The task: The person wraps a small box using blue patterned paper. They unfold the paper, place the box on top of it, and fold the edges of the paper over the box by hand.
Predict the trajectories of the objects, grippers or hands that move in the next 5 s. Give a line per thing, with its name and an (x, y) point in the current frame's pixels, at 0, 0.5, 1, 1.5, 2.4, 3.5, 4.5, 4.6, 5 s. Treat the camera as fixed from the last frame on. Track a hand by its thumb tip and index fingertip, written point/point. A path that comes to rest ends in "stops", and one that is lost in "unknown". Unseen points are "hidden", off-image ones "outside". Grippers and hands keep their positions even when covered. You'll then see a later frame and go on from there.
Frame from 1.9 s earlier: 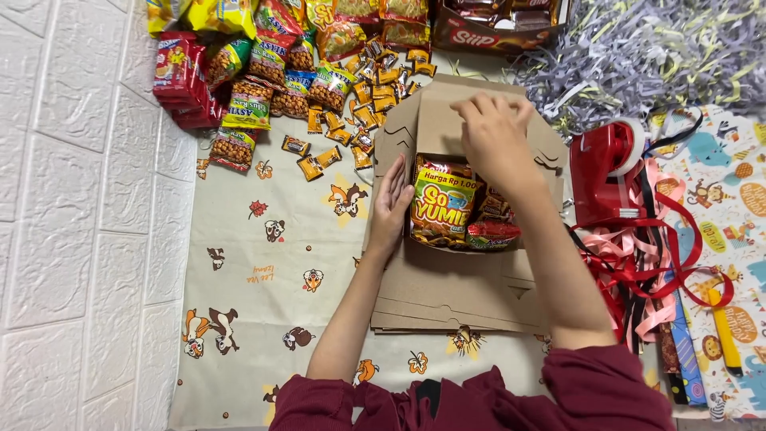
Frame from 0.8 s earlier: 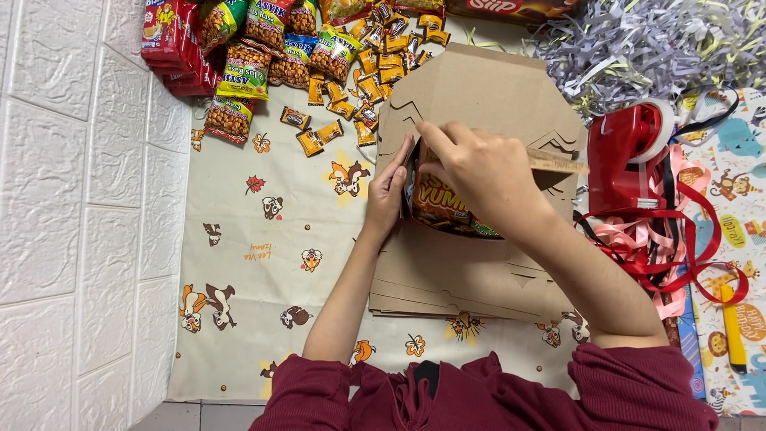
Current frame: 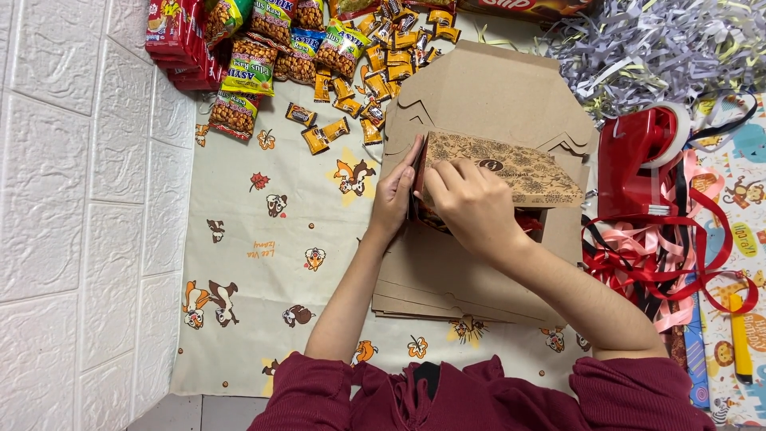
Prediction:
small brown floral-patterned cardboard box: (482, 183) (483, 187) (492, 190) (496, 193) (491, 184) (496, 184) (496, 178) stops
left hand: (411, 169)/(421, 141) (412, 166)/(421, 139) (421, 175)/(430, 146) (431, 197)/(429, 147) (435, 191)/(426, 147) (422, 186)/(430, 145) (424, 185)/(427, 140) (424, 185)/(428, 139) (422, 179)/(428, 138)
right hand: (430, 180)/(435, 175) (423, 193)/(424, 192) (571, 217)/(587, 195) (553, 205)/(566, 196) (543, 203)/(546, 209) (431, 188)/(429, 182) (438, 185)/(436, 185) (437, 186)/(437, 186) (433, 190)/(435, 190)

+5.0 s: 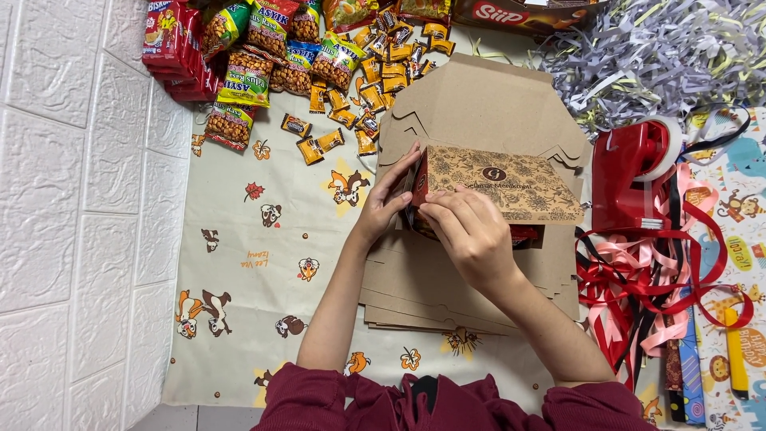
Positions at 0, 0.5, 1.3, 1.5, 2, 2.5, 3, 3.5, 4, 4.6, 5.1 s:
left hand: (414, 194)/(420, 152) (412, 192)/(418, 153) (421, 193)/(426, 153) (421, 193)/(436, 164) stops
right hand: (422, 207)/(424, 207) (423, 208)/(425, 211) (413, 227)/(413, 224) (431, 246)/(429, 227) (548, 239)/(554, 199) (550, 218)/(548, 206) (551, 234)/(551, 212) (556, 212)/(577, 172) (543, 217)/(546, 182) (533, 227)/(511, 193) (451, 240)/(450, 215)

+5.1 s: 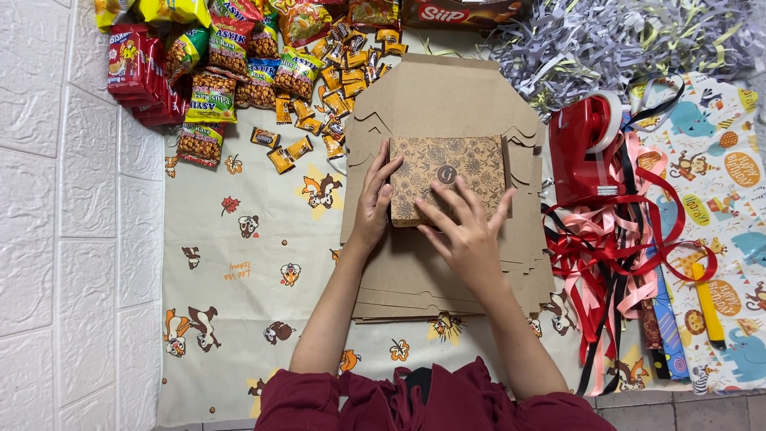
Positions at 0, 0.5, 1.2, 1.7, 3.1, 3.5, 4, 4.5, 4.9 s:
small brown floral-patterned cardboard box: (448, 182) (449, 180) (450, 178) (450, 179) (455, 172) (457, 172) (452, 165) (446, 164) (443, 163)
left hand: (389, 185)/(401, 158) (391, 183)/(387, 146) (388, 182)/(385, 145) (381, 182)/(382, 147) (401, 193)/(392, 150) (403, 193)/(398, 151) (399, 192)/(395, 152) (394, 187)/(390, 147) (398, 190)/(407, 161)
right hand: (418, 226)/(414, 202) (395, 228)/(391, 202) (409, 219)/(394, 208) (415, 217)/(396, 209) (441, 208)/(424, 189) (510, 220)/(521, 186) (502, 201)/(502, 196) (492, 201)/(496, 201) (491, 202)/(493, 200)

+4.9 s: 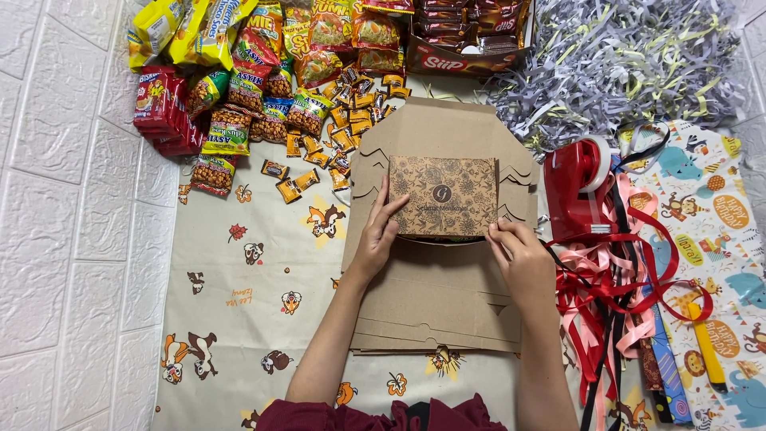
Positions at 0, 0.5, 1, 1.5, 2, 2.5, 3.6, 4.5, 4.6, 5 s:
left hand: (400, 223)/(409, 196) (427, 245)/(409, 197) (425, 244)/(409, 202) (428, 242)/(410, 204) (439, 245)/(418, 210) (443, 244)/(438, 217) stops
right hand: (489, 237)/(490, 235) (483, 251)/(488, 238) (476, 260)/(489, 237) (455, 253)/(511, 206) (468, 244)/(483, 211) (484, 251)/(492, 208) (594, 206)/(596, 214) (593, 239)/(596, 248) (594, 238)/(597, 247) (601, 243)/(603, 250)

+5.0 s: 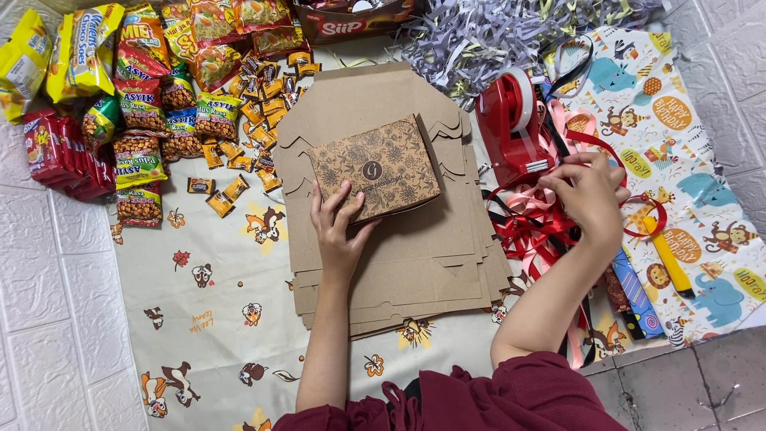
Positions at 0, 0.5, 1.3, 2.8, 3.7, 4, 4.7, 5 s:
left hand: (379, 219)/(364, 198) (375, 218)/(359, 199) (378, 216)/(364, 194) (379, 215)/(365, 192) (370, 220)/(316, 177) (369, 218)/(320, 178) (366, 216)/(308, 179) (366, 216)/(340, 190)
right hand: (543, 178)/(547, 184) (497, 198)/(522, 142) (381, 213)/(384, 210) (383, 209)/(380, 187) (380, 215)/(437, 164) (382, 214)/(442, 162) (385, 211)/(446, 165) (386, 210)/(390, 183)

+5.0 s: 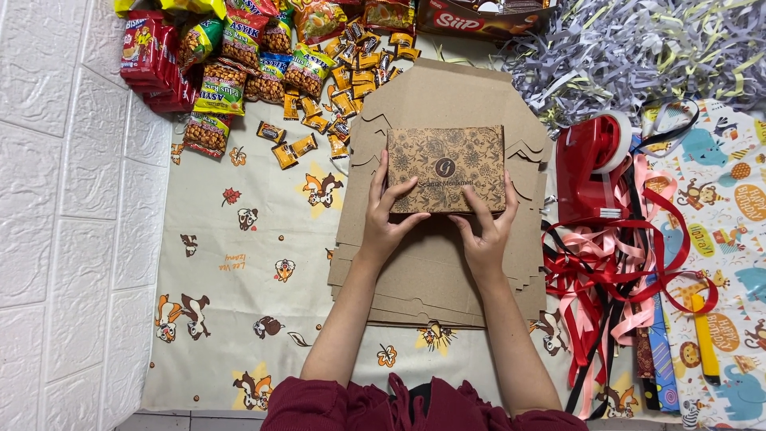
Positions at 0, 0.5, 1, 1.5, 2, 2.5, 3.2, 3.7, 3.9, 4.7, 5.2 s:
white animal-print birthday wrapping paper: (720, 233) (720, 233) (720, 233) (720, 233) (720, 233) (720, 233) (720, 233) (722, 255) (705, 256) (696, 269) (689, 266)
left hand: (431, 214)/(418, 181) (430, 214)/(417, 182) (429, 215)/(415, 183) (427, 216)/(414, 182) (428, 216)/(414, 182) (428, 214)/(414, 180) (399, 216)/(390, 199) (615, 305)/(625, 294) (652, 333)/(674, 321) (686, 302)/(755, 299) (657, 306)/(702, 296)
right hand: (450, 214)/(465, 189) (450, 215)/(465, 190) (452, 211)/(467, 179) (436, 196)/(455, 155) (422, 196)/(439, 158) (461, 203)/(507, 163) (605, 211)/(641, 189) outside outside (764, 354)/outside (759, 339)/outside

